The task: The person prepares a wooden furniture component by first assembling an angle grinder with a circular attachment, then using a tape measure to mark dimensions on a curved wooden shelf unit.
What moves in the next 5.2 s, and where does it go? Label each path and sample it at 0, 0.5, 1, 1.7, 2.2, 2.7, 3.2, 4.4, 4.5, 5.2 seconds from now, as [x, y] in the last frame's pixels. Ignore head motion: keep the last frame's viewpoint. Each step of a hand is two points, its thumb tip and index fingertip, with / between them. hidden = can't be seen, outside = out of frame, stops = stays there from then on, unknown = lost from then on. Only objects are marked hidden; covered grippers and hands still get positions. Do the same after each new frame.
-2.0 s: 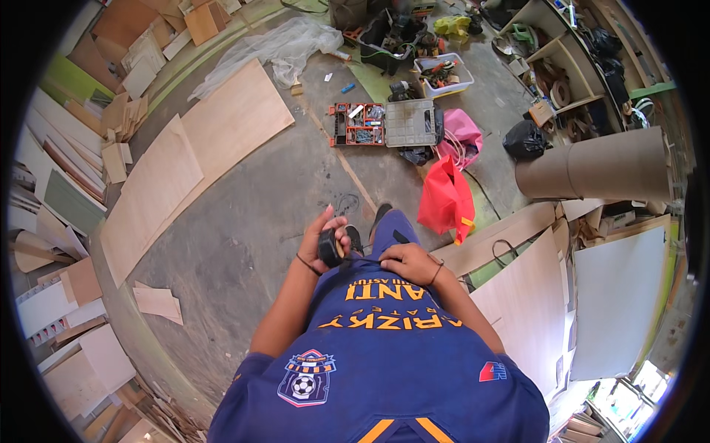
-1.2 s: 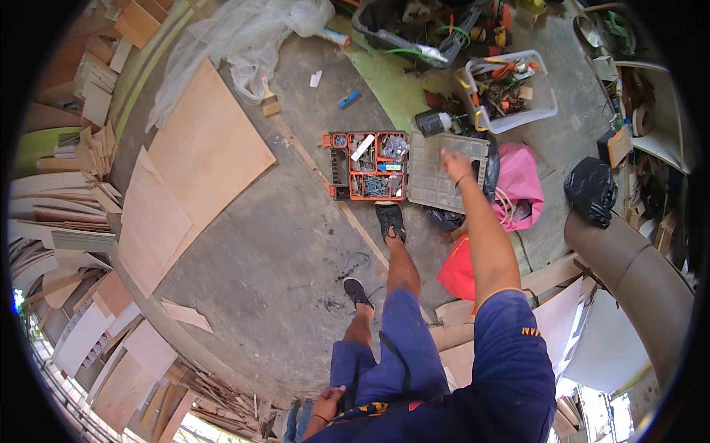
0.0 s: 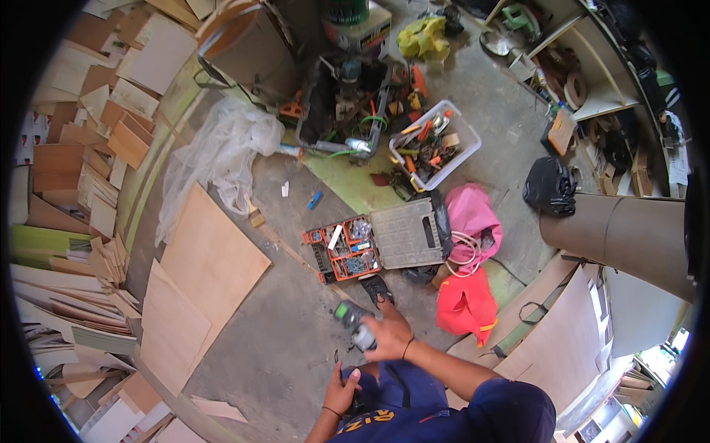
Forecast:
black and yellow tape measure: [351, 377] [333, 398] [278, 428] [316, 408] [327, 403] [407, 416] [449, 441] outside outside outside
black and green cordless drill: [356, 324] [365, 372] [317, 437] outside [315, 437] outside hidden outside outside outside
left hand: [357, 373]/[343, 367] [353, 379]/[347, 374] [300, 435]/[320, 415] [360, 417]/[349, 402] [355, 406]/[334, 402] [423, 421]/[410, 412] outside/[450, 439] outside outside [540, 438]/[540, 436]
right hand: [369, 348]/[366, 317] [348, 397]/[355, 365] [342, 431]/[336, 419] outside/[379, 441] [307, 432]/[307, 432] outside outside outside outside outside

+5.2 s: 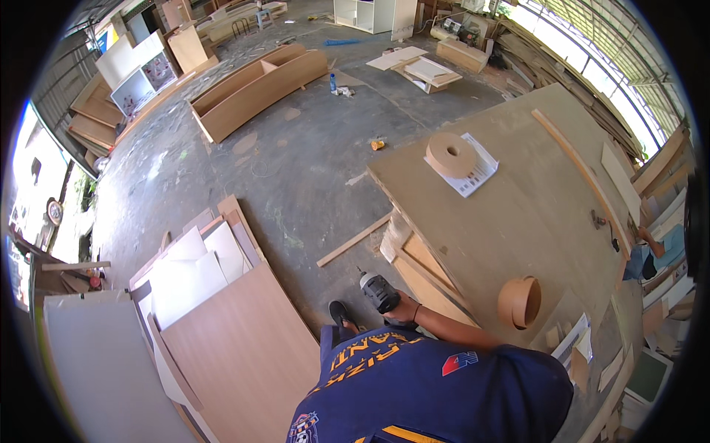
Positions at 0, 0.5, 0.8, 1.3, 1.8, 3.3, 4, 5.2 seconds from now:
black and yellow tape measure: [302, 337] [242, 228] [236, 197] [232, 166] [269, 108] outside outside [316, 14]
black and green cordless drill: [378, 292] [350, 197] [331, 148] [335, 101] [349, 65] [337, 22] [365, 18] [342, 16]
left hand: [310, 382]/[314, 391] [248, 202]/[248, 214] [248, 240]/[249, 250] [240, 151]/[240, 160] [278, 98]/[274, 107] outside outside [311, 15]/[313, 16]
right hand: [379, 314]/[376, 305] [334, 210]/[337, 209] [320, 160]/[323, 157] [320, 108]/[323, 108] [338, 69]/[340, 71] [335, 24]/[334, 24] [362, 20]/[361, 20] [344, 13]/[341, 16]

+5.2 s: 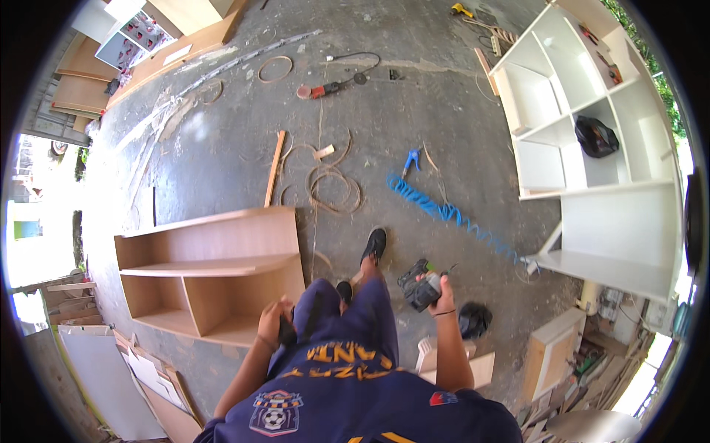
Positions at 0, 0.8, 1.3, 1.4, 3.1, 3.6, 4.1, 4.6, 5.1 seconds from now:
black and yellow tape measure: [286, 330] [318, 332] [319, 311] [321, 311] [326, 118] [326, 93] [348, 75] [351, 79] [345, 83]
black and green cordless drill: [423, 288] [391, 239] [405, 241] [404, 240] hidden hidden [404, 244] stops
left hand: [281, 299]/[289, 305] [321, 309]/[325, 319] [317, 288]/[324, 295] [317, 288]/[325, 295] [324, 105]/[332, 112] [319, 89]/[325, 92] [337, 74]/[339, 76] [335, 81]/[344, 79] [328, 83]/[344, 82]
right hand: [443, 278]/[428, 276] [388, 232]/[387, 237] [411, 237]/[410, 238] [409, 238]/[409, 238] unknown

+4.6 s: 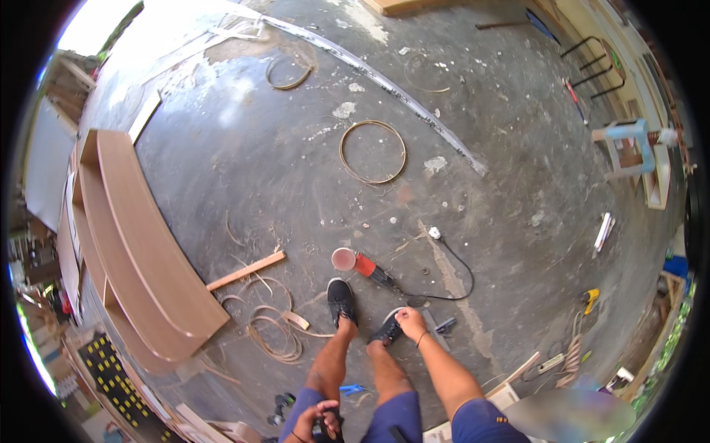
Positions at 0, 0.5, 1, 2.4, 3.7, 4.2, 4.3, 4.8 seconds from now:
black and yellow tape measure: [327, 427] [315, 429] [339, 344] outside hidden [474, 300] [474, 300] hidden
red and black angle grinder: [366, 267] [365, 265] [365, 311] hidden [459, 271] [461, 289] [464, 299] [480, 307]
round pink sanding pad: [344, 259] [344, 259] [344, 278] [219, 356] [400, 240] [407, 277] [405, 287] [424, 295]
left hand: [319, 406]/[335, 405] [308, 406]/[332, 404] [345, 327]/[349, 320] outside/[274, 420] [480, 282]/[470, 288] [455, 292]/[449, 291] [448, 314]/[440, 298] [463, 322]/[452, 305]
right hand: [395, 314]/[398, 312] [368, 283]/[379, 270] [377, 338]/[372, 319] [634, 362]/[552, 279] [475, 253]/[443, 252] [468, 270]/[450, 273] [472, 280]/[454, 282] [464, 288]/[452, 283]

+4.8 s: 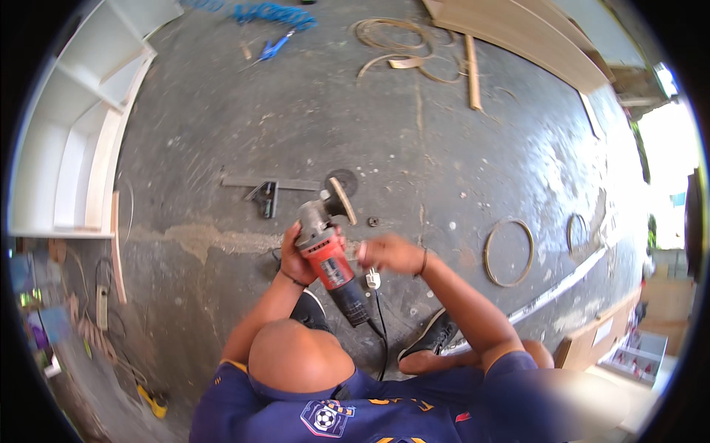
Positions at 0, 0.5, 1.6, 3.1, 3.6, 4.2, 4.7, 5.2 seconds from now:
red and black angle grinder: [331, 265] [325, 272] [327, 273] [315, 270] [306, 264] [305, 271] stops
round pink sanding pad: [343, 200] [344, 200] hidden [324, 202] [315, 201] [313, 195] hidden hidden
left hand: [291, 221]/[332, 222] [289, 230]/[327, 219] [288, 225]/[332, 225] [277, 219]/[319, 216] [272, 219]/[312, 215] [273, 225]/[311, 227] [268, 228]/[304, 230] [267, 234]/[303, 235]
right hand: [362, 256]/[356, 245] [340, 192]/[330, 186] [332, 196]/[327, 192] [349, 222]/[362, 188] [349, 222]/[362, 186] [348, 210]/[353, 192] [372, 220]/[370, 216] [379, 231]/[377, 220]

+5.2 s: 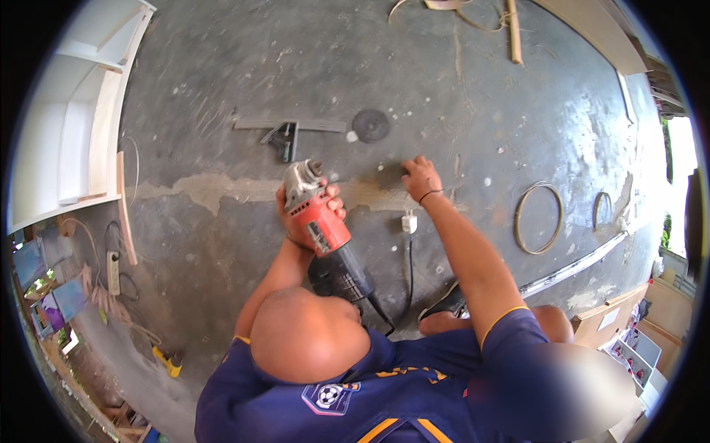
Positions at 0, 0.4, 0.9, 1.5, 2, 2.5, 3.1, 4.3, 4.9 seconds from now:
red and black angle grinder: [323, 229] [323, 229] [334, 232] [340, 232] [339, 234] [320, 235] [317, 235] [334, 236] [337, 240]
small metal flange nut: [392, 163] [386, 157] [350, 158] [351, 164] [339, 170] [310, 174] [312, 175] [330, 170] hidden
thin grey and orange cutting disc: [371, 125] [371, 125] [371, 125] [371, 125] [371, 125] [371, 125] [373, 131] [373, 111] [314, 176]
left hand: [279, 184]/[321, 184] [282, 182]/[323, 183] [296, 182]/[341, 174] [299, 179]/[346, 173] [295, 182]/[345, 169] [274, 189]/[318, 187] [273, 190]/[316, 186] [288, 181]/[340, 176] [285, 179]/[322, 158]
right hand: [403, 178]/[401, 166] [385, 153]/[381, 145] [342, 170]/[335, 147] [366, 173]/[351, 152] [356, 179]/[346, 157] [382, 137]/[381, 129] [377, 144]/[379, 134] [400, 130]/[401, 140] [331, 215]/[329, 206]

